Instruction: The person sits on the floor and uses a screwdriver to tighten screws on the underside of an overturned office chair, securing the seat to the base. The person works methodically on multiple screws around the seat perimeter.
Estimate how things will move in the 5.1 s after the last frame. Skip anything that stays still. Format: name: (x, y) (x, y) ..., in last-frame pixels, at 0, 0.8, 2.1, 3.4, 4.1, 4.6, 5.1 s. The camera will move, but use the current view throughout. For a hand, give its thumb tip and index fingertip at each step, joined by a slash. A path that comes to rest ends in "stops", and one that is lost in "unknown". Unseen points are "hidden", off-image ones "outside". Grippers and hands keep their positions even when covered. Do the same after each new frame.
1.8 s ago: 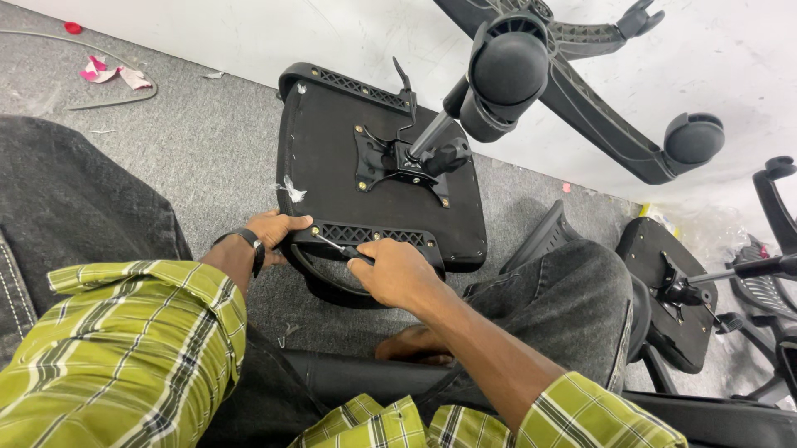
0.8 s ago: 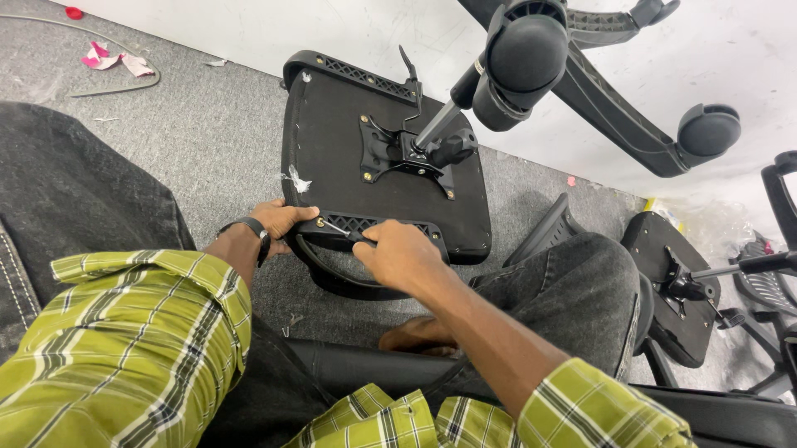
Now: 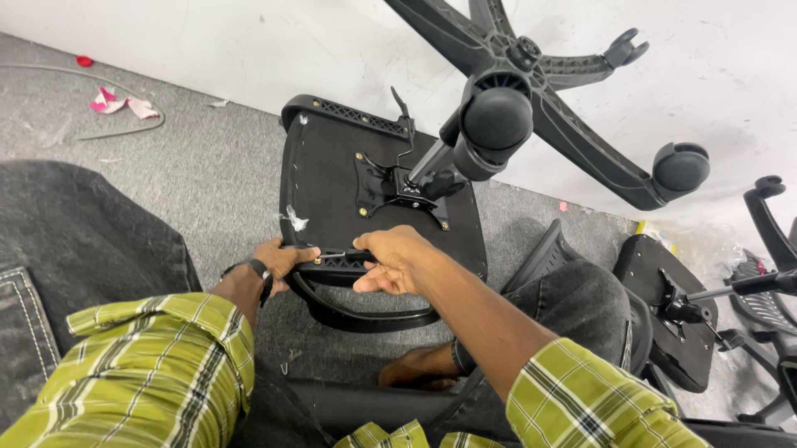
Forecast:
black-handled screwdriver: (355, 255) (351, 257) (351, 267) (347, 253) (343, 256) (353, 256) (333, 249)
left hand: (316, 251)/(301, 247) (314, 250)/(296, 246) (313, 246)/(290, 245) (311, 251)/(300, 249) (312, 250)/(294, 248) (310, 249)/(281, 248) (312, 248)/(296, 246)
right hand: (360, 240)/(369, 258) (367, 274)/(359, 268) (356, 277)/(351, 265) (345, 249)/(358, 265) (351, 254)/(373, 267) (344, 247)/(353, 260) (343, 251)/(345, 252)

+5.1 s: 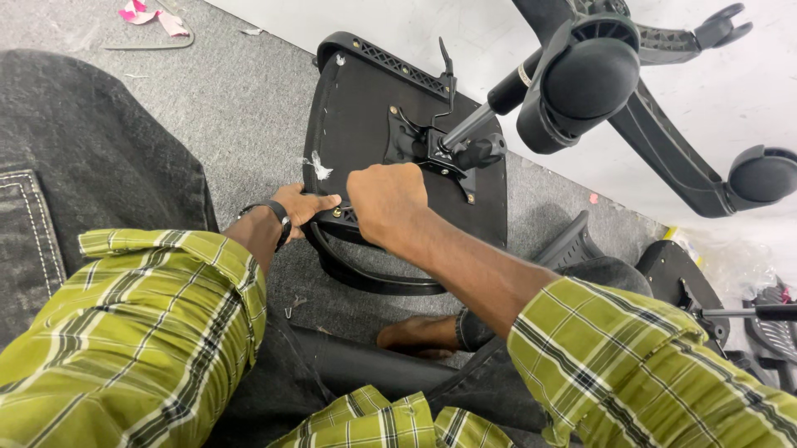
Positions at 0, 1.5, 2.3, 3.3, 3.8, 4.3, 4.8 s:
black-handled screwdriver: (364, 203) (363, 198) (360, 177) (358, 166) stops
left hand: (337, 199)/(319, 194) (342, 200)/(325, 197) (341, 196)/(324, 195) (342, 196)/(296, 188) (341, 196)/(309, 191) (340, 197)/(300, 190) (340, 197)/(301, 190)
right hand: (373, 206)/(375, 208) (376, 204)/(390, 194) (373, 163)/(365, 148) (365, 132)/(372, 112) (370, 132)/(368, 102) (379, 127)/(377, 99) (366, 127)/(364, 106)

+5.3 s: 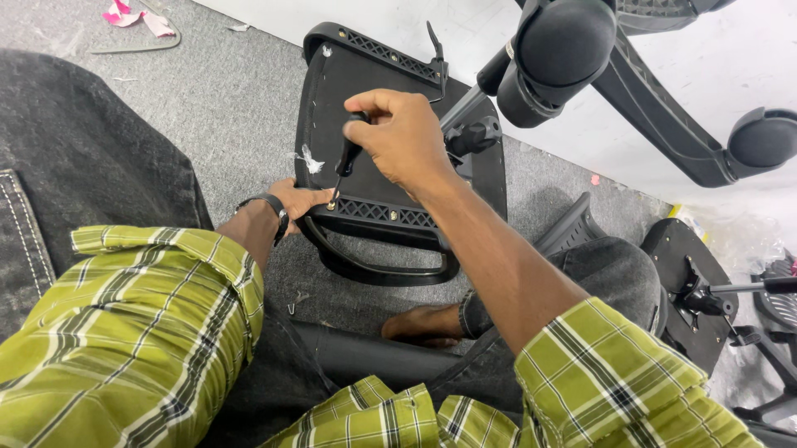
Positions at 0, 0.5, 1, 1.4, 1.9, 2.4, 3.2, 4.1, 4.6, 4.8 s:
black-handled screwdriver: (347, 159) (351, 158) (352, 158) (361, 164) (372, 161) (373, 170) (373, 156) (379, 156) stops
left hand: (335, 190)/(307, 187) (336, 191)/(312, 187) (335, 188)/(318, 187) (337, 190)/(297, 184) (341, 189)/(326, 187) (347, 190)/(313, 185) (347, 187)/(327, 187) stops
right hand: (347, 128)/(350, 107) (355, 126)/(359, 107) (360, 131)/(365, 110) (349, 120)/(358, 124) (382, 134)/(389, 120) (376, 127)/(393, 131) (379, 116)/(399, 113) (390, 115)/(407, 106) (394, 120)/(405, 108) (401, 124)/(411, 108)

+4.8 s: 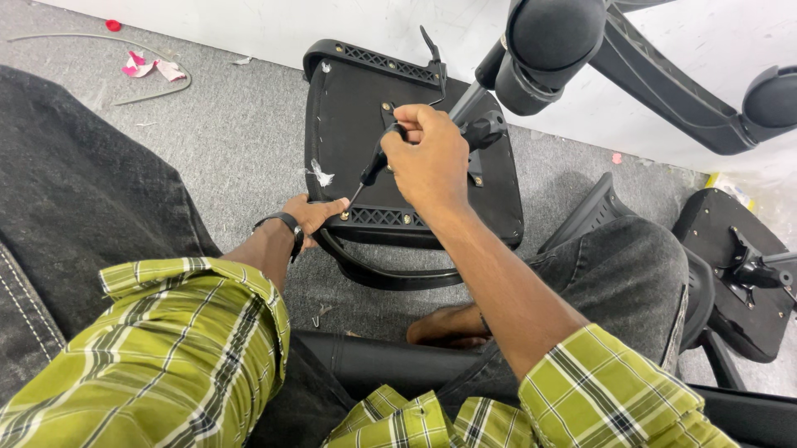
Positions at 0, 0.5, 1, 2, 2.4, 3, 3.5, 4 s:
left hand: (346, 202)/(331, 204) (347, 201)/(331, 204) (347, 201)/(323, 201) (348, 199)/(321, 199) (348, 198)/(331, 202) (346, 199)/(310, 196) (346, 199)/(325, 200) (345, 200)/(319, 201)
right hand: (388, 137)/(396, 119) (385, 132)/(387, 111) (381, 140)/(394, 121) (380, 135)/(386, 113) (367, 136)/(379, 119) (373, 136)/(383, 134) (370, 130)/(384, 120) (386, 138)/(398, 122)

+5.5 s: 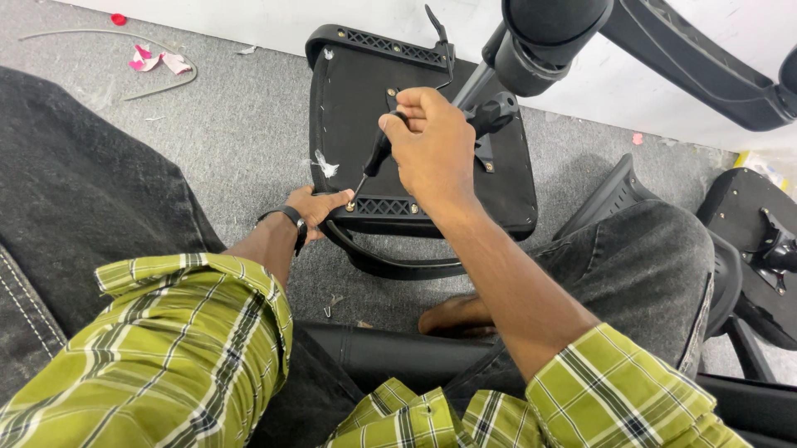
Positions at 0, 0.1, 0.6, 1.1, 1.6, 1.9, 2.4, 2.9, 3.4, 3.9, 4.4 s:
right hand: (381, 111)/(398, 91) (386, 121)/(393, 105) (387, 116)/(398, 96) (390, 119)/(399, 118) (391, 120)/(393, 116) (391, 121)/(399, 103) (404, 120)/(410, 101) (388, 118)/(402, 119) (389, 129)/(403, 116) (381, 128)/(397, 134) (385, 119)/(394, 84)

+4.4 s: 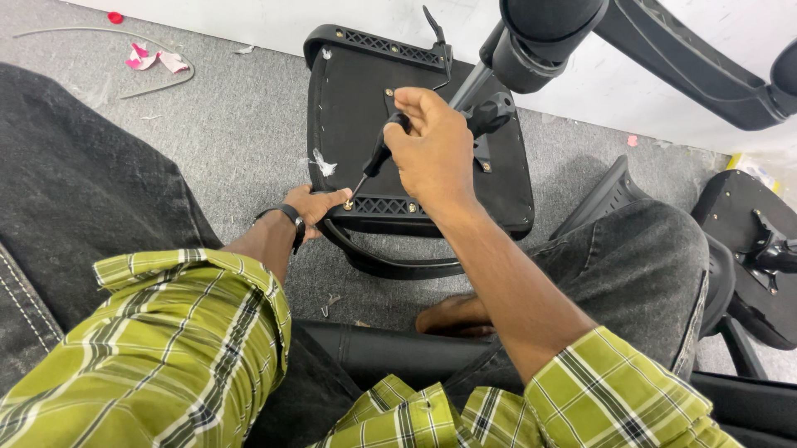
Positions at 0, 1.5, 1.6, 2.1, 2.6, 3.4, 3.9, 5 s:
left hand: (348, 193)/(330, 193) (347, 189)/(318, 190) (348, 190)/(327, 192) (346, 190)/(320, 189) (347, 189)/(313, 189) (348, 190)/(323, 190) (348, 190)/(311, 188) (347, 190)/(328, 190)
right hand: (386, 117)/(395, 83) (373, 120)/(398, 106) (376, 126)/(393, 122) (374, 124)/(391, 113) (374, 118)/(387, 102) (377, 117)/(390, 129) (390, 124)/(397, 106) (395, 129)/(399, 112)

